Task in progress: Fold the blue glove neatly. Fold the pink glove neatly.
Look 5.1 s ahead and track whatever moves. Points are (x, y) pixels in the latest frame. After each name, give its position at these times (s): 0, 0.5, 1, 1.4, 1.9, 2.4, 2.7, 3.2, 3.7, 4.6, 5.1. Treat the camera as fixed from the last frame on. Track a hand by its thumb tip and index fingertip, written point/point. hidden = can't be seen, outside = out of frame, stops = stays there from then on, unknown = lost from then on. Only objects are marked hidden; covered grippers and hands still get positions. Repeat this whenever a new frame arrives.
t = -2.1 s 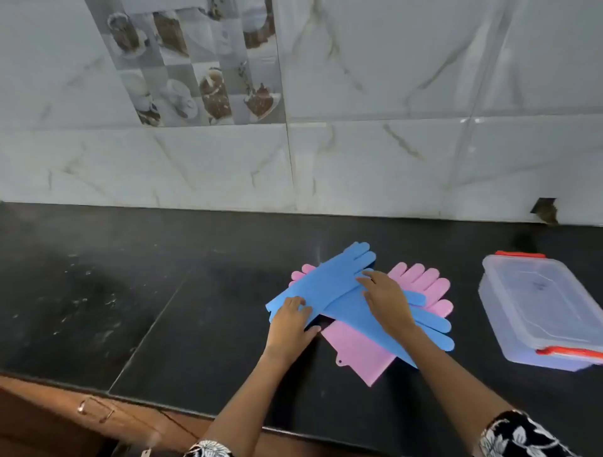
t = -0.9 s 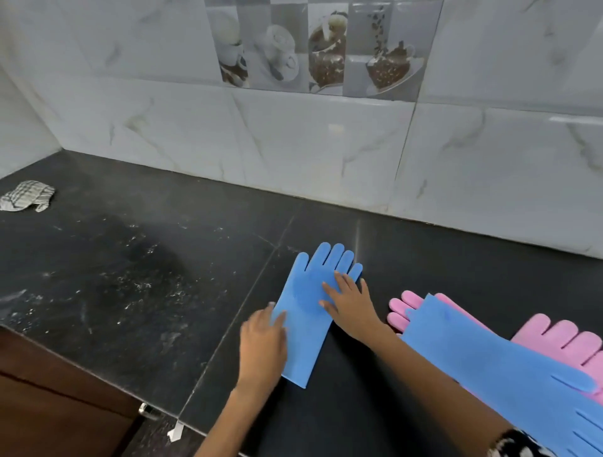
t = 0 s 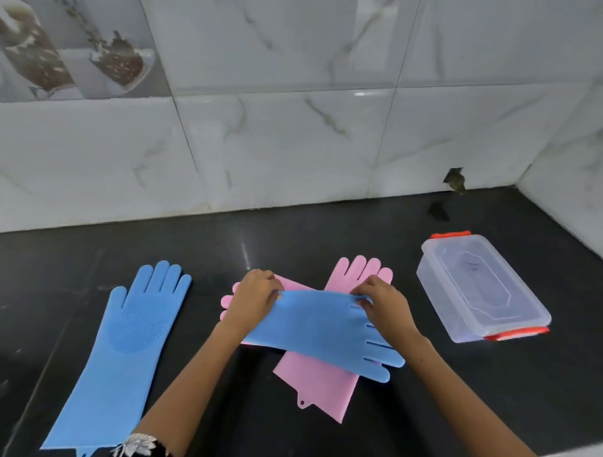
blue rubber glove: (318, 328) (219, 324) (126, 340) (109, 350) (119, 346) stops
pink rubber glove: (325, 375) (325, 375) (325, 375) (325, 375) (325, 375) (325, 375) (343, 347) (349, 355) (233, 300) (268, 346) (264, 358)
pink rubber glove: (287, 285) (287, 285) (287, 285) (287, 285) (287, 285) (287, 285) (287, 285) (287, 285) (287, 285) (332, 326) (363, 336)
left hand: (277, 286)/(283, 285) (175, 342)/(176, 336) (133, 368)/(121, 345) (158, 337)/(145, 311) (185, 326)/(179, 305) (290, 333)/(287, 309) (293, 330)/(291, 303) (310, 333)/(306, 334) (254, 324)/(252, 320) (226, 326)/(230, 313) (248, 318)/(244, 301)
right hand: (357, 294)/(351, 290) (255, 263)/(243, 263) (157, 324)/(146, 310) (169, 325)/(162, 298) (257, 326)/(245, 319) (320, 340)/(312, 319) (331, 306)/(321, 293) (343, 281)/(330, 288) (262, 255)/(255, 256) (308, 280)/(309, 284) (370, 292)/(377, 299)

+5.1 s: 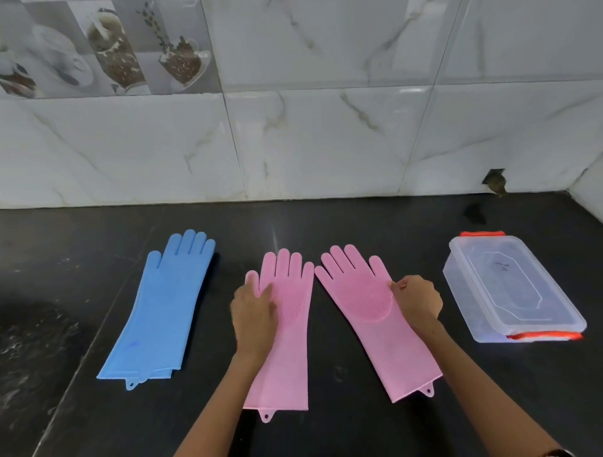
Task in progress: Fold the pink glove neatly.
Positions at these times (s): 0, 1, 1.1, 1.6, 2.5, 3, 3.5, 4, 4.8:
pink rubber glove: (285, 330) (280, 328) (280, 328) (284, 326) (395, 310) (401, 308) (402, 307) (411, 313) (370, 315)
pink rubber glove: (379, 320) (365, 330) (380, 341) (380, 341) (380, 341) (380, 341) (380, 341) (392, 338) (282, 324)
left hand: (274, 294)/(271, 279) (301, 309)/(296, 282) (302, 308)/(297, 281) (268, 295)/(263, 286) (357, 301)/(362, 283) (376, 301)/(365, 286) (361, 281)/(368, 278) (341, 271)/(349, 264) (249, 285)/(252, 286)
right hand: (392, 284)/(398, 292) (334, 315)/(342, 288) (334, 311)/(341, 284) (324, 311)/(325, 301) (432, 278)/(427, 276) (418, 279)/(424, 272) (403, 363)/(400, 345) (436, 359)/(429, 336) (247, 334)/(256, 338)

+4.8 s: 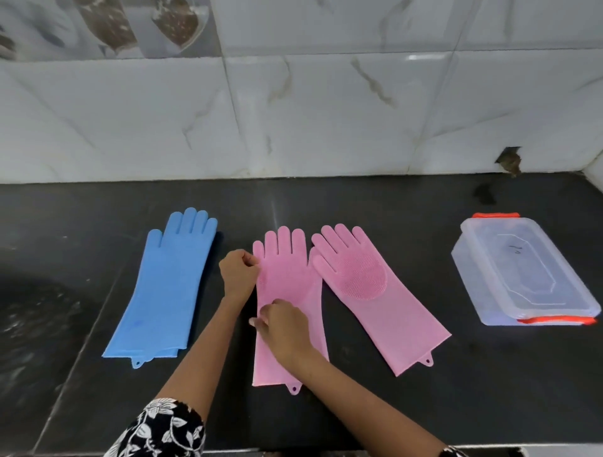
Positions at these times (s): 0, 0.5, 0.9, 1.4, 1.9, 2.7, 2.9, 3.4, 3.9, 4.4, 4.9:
pink rubber glove: (377, 297) (370, 296) (366, 295) (366, 296) (366, 295) (366, 295) (366, 295) (361, 292) (349, 286) (284, 292) (284, 295)
left hand: (253, 266)/(256, 267) (316, 284)/(305, 255) (314, 277)/(308, 251) (314, 270)/(309, 245) (300, 280)/(291, 254) (302, 280)/(292, 255) (334, 269)/(330, 252) (398, 263)/(387, 256) (347, 243)/(349, 238) (252, 267)/(250, 267) (260, 312)/(254, 313)
right hand: (252, 315)/(261, 318) (367, 256)/(367, 250) (394, 263)/(395, 263) (329, 293)/(345, 262) (342, 284)/(344, 258) (356, 282)/(360, 260) (394, 309)/(399, 298) (399, 315)/(400, 307) (359, 293)/(357, 280) (252, 315)/(261, 302) (309, 330)/(315, 320)

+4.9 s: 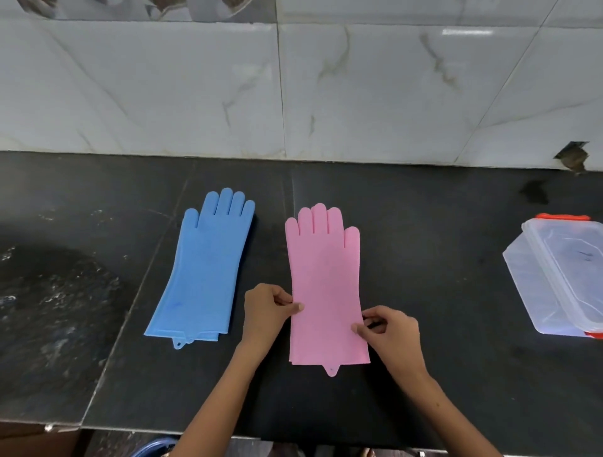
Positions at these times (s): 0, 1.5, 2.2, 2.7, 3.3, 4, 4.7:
pink rubber glove: (326, 285) (325, 286) (326, 258) (324, 247) (323, 246) (320, 245) (325, 246)
left hand: (302, 302)/(296, 302) (340, 242)/(332, 248) (287, 265)/(293, 272) (293, 263)/(292, 263) (298, 251)/(294, 252) (318, 245)/(309, 219) (315, 242)/(307, 216)
right hand: (353, 325)/(359, 315) (363, 302)/(350, 295) (356, 263)/(354, 247) (347, 221)/(359, 209) (348, 243)/(350, 241) (320, 251)/(320, 228) (339, 248)/(344, 222)

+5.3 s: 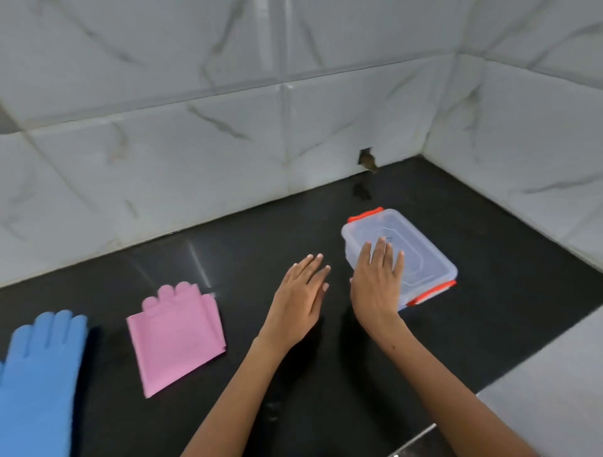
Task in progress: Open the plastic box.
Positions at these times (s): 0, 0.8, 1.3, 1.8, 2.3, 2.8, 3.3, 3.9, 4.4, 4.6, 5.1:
clear plastic box with red latches: (398, 264) (313, 290) (311, 287) (314, 301) (320, 308) (319, 313) (322, 315) stops
clear plastic lid: (401, 254) (311, 281) (309, 278) (313, 295) (317, 302) (317, 306) (320, 309) (316, 303) (320, 308) (319, 308) (293, 241)
left hand: (324, 284)/(328, 265) (315, 299)/(301, 271) (316, 298)/(295, 273) (321, 311)/(298, 287) (270, 311)/(263, 297) (256, 330)/(258, 318) (260, 339)/(260, 328) (256, 346)/(246, 329) (272, 331)/(260, 311) (276, 330)/(258, 308) (218, 277)/(233, 263)
right hand: (356, 273)/(369, 237) (345, 308)/(335, 288) (368, 252)/(359, 254) (339, 272)/(333, 249) (337, 284)/(335, 254) (338, 343)/(313, 270) (342, 352)/(304, 288) (343, 342)/(306, 290) (377, 277)/(360, 269) (378, 285)/(359, 274) (356, 227)/(349, 214)

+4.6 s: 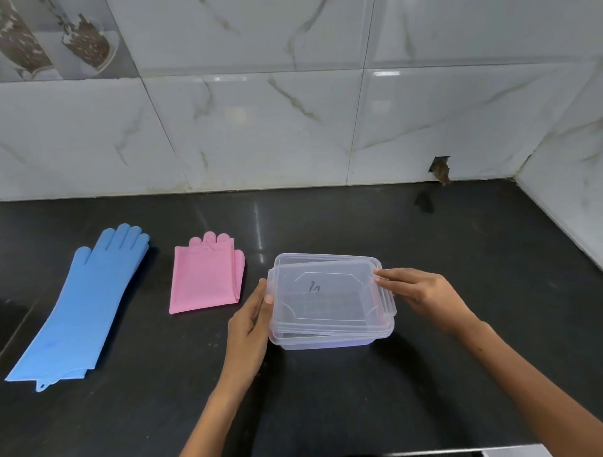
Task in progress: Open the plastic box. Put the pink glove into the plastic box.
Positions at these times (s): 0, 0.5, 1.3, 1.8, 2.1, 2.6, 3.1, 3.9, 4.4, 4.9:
pink rubber glove: (206, 274) (206, 274) (206, 274) (206, 274) (206, 274) (206, 274) (206, 274) (214, 285) (234, 306) (234, 307)
clear plastic box with red latches: (331, 306) (331, 306) (331, 306) (329, 304) (338, 284) (358, 277) (364, 278) stops
clear plastic lid: (330, 298) (325, 226) (316, 238) stops
left hand: (273, 296)/(268, 274) (239, 234)/(260, 228) (271, 235)/(279, 232) (304, 303)/(285, 267) (319, 280)/(300, 252) (339, 272)/(322, 245) (262, 259)/(260, 244) (204, 258)/(212, 244) (208, 282)/(202, 263) (212, 279)/(215, 275)
right hand: (394, 297)/(376, 278) (388, 231)/(385, 215) (372, 241)/(368, 234) (352, 309)/(359, 278) (369, 284)/(372, 262) (388, 274)/(389, 255) (294, 278)/(291, 267) (237, 292)/(247, 283) (263, 319)/(281, 309) (263, 312)/(284, 296)

